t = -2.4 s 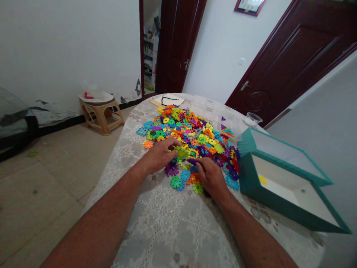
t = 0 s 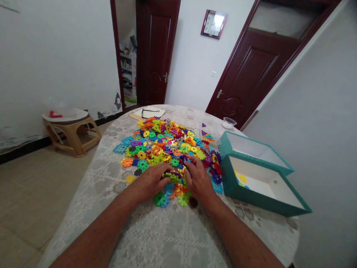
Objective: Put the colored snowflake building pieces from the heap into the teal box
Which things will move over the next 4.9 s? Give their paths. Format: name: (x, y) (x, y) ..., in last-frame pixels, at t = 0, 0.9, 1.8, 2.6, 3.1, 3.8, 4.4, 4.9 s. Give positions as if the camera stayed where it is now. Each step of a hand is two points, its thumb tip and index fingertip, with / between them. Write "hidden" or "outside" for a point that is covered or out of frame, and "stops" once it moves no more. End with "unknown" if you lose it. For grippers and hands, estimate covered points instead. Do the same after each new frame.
stack of large lime and purple gear pieces: (175, 176) (175, 176) (206, 159) hidden hidden hidden hidden hidden
stack of large purple and lime gear pieces: (154, 185) (154, 185) (154, 185) (154, 185) (163, 182) (166, 180) (170, 175) (184, 171)
left hand: (169, 179)/(175, 173) (168, 180)/(174, 174) (162, 170)/(160, 171) (150, 193)/(154, 177) (160, 192)/(169, 171) (163, 186)/(170, 169) (172, 177)/(170, 180) (167, 188)/(166, 179)
right hand: (187, 170)/(183, 162) (185, 176)/(181, 171) (207, 162)/(205, 152) unknown

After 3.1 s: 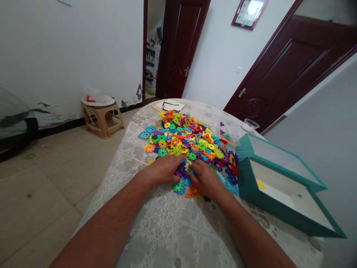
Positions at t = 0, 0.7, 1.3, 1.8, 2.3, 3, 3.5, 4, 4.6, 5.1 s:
stack of large purple and lime gear pieces: (181, 170) (184, 169) (190, 165) (202, 164) (204, 164) (218, 157) (270, 143) hidden hidden hidden
small dark purple triangle piece: hidden hidden hidden (184, 168) (186, 165) (186, 159) (188, 160) hidden hidden hidden
left hand: (178, 179)/(187, 162) (182, 174)/(189, 160) (192, 168)/(189, 170) (184, 177)/(183, 169) (183, 167)/(189, 164) (184, 163)/(189, 155) (188, 164)/(190, 158) (190, 164)/(191, 165) (175, 146)/(176, 146) (163, 148)/(160, 141)
right hand: (190, 173)/(188, 170) (192, 176)/(193, 178) (191, 172)/(190, 169) (202, 164)/(202, 161) (204, 163)/(204, 158) (217, 157)/(215, 153) (269, 145)/(267, 141) (230, 154)/(225, 152) (219, 142)/(219, 146) (206, 137)/(206, 131)

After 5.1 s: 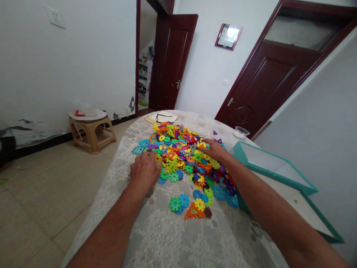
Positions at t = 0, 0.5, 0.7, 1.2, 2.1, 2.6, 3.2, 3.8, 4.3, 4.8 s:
bunch of small multicolored triangle pieces: hidden hidden hidden hidden (188, 170) (185, 173) (186, 175) (178, 165) (172, 166) (185, 185)
left hand: (159, 163)/(156, 156) (165, 172)/(163, 159) (169, 176)/(168, 160) (175, 181)/(179, 174) (183, 172)/(183, 167) (182, 170)/(183, 165) (186, 171)/(188, 170) (184, 169)/(181, 162) (179, 166)/(177, 162) (189, 183)/(189, 178)
right hand: (202, 148)/(201, 141) (191, 155)/(191, 151) (195, 159)/(194, 155) (203, 158)/(203, 160) (189, 174)/(186, 169) (192, 177)/(192, 164) (189, 179)/(189, 168) (216, 184)/(206, 173) (212, 172)/(210, 173) (193, 190)/(188, 190)

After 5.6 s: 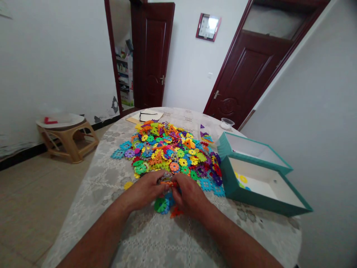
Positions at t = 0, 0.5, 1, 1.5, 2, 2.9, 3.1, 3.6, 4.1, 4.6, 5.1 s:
bunch of small multicolored triangle pieces: (168, 181) (152, 165) (147, 164) (148, 164) (163, 176) (207, 133) hidden hidden hidden hidden hidden
lime green triangle piece: hidden hidden hidden hidden hidden hidden hidden hidden hidden (196, 171) (190, 176)
left hand: (172, 187)/(171, 187) (157, 166)/(158, 160) (151, 164)/(153, 155) (152, 161)/(153, 156) (160, 161)/(163, 160) (155, 164)/(157, 166) (151, 167)/(155, 167) (144, 166)/(150, 164) (131, 169)/(135, 166) (150, 181)/(148, 170) (160, 179)/(164, 171)
right hand: (173, 189)/(171, 186) (181, 162)/(176, 156) (186, 160)/(182, 159) (182, 165)/(179, 166) (165, 180)/(159, 175) (207, 134)/(207, 128) (197, 144)/(193, 141) (170, 176)/(161, 173) (179, 171)/(177, 170) (193, 169)/(196, 172) (193, 174)/(193, 168)

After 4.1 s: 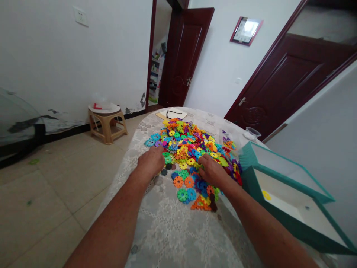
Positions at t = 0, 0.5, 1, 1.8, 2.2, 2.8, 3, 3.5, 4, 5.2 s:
lime green triangle piece: hidden (218, 171) (210, 175) (205, 177) (236, 138) (232, 144) stops
orange triangle piece: (199, 204) (199, 204) (199, 204) (199, 204) (199, 204) (199, 203) (205, 197) (219, 182) (225, 168) hidden
left hand: (161, 156)/(163, 154) (175, 170)/(173, 161) (185, 171)/(188, 164) (197, 175)/(194, 175) (168, 182)/(168, 170) (173, 187)/(176, 177) (182, 186)/(182, 178) (197, 175)/(197, 176) (196, 167)/(191, 172) (192, 174)/(189, 178)
right hand: (201, 168)/(199, 167) (218, 169)/(219, 172) (217, 173)/(216, 168) (209, 182)/(210, 182) (242, 141)/(242, 136) (198, 215)/(196, 187) (200, 196)/(197, 185) (218, 179)/(214, 175) (229, 172)/(219, 161) (208, 183)/(204, 178)

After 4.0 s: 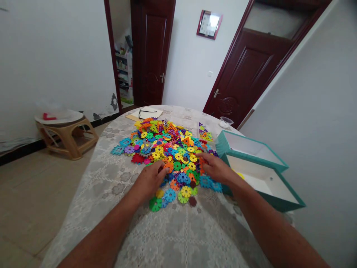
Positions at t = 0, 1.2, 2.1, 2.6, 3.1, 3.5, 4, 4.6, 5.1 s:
bunch of orange and blue snowflake pieces: hidden (177, 179) (180, 176) (183, 174) (186, 177) (189, 184) (238, 153) hidden hidden
left hand: (170, 169)/(165, 175) (167, 176)/(164, 181) (167, 175)/(165, 181) (170, 175)/(166, 181) (176, 175)/(179, 176) (183, 183)/(190, 176) (165, 169)/(169, 167) (179, 187)/(182, 174) (180, 173)/(177, 170)
right hand: (205, 165)/(195, 156) (186, 181)/(182, 177) (193, 177)/(193, 170) (196, 176)/(196, 175) (188, 175)/(186, 172) (187, 171)/(180, 174) (233, 154)/(234, 150) (228, 159)/(226, 154) (204, 173)/(200, 168)

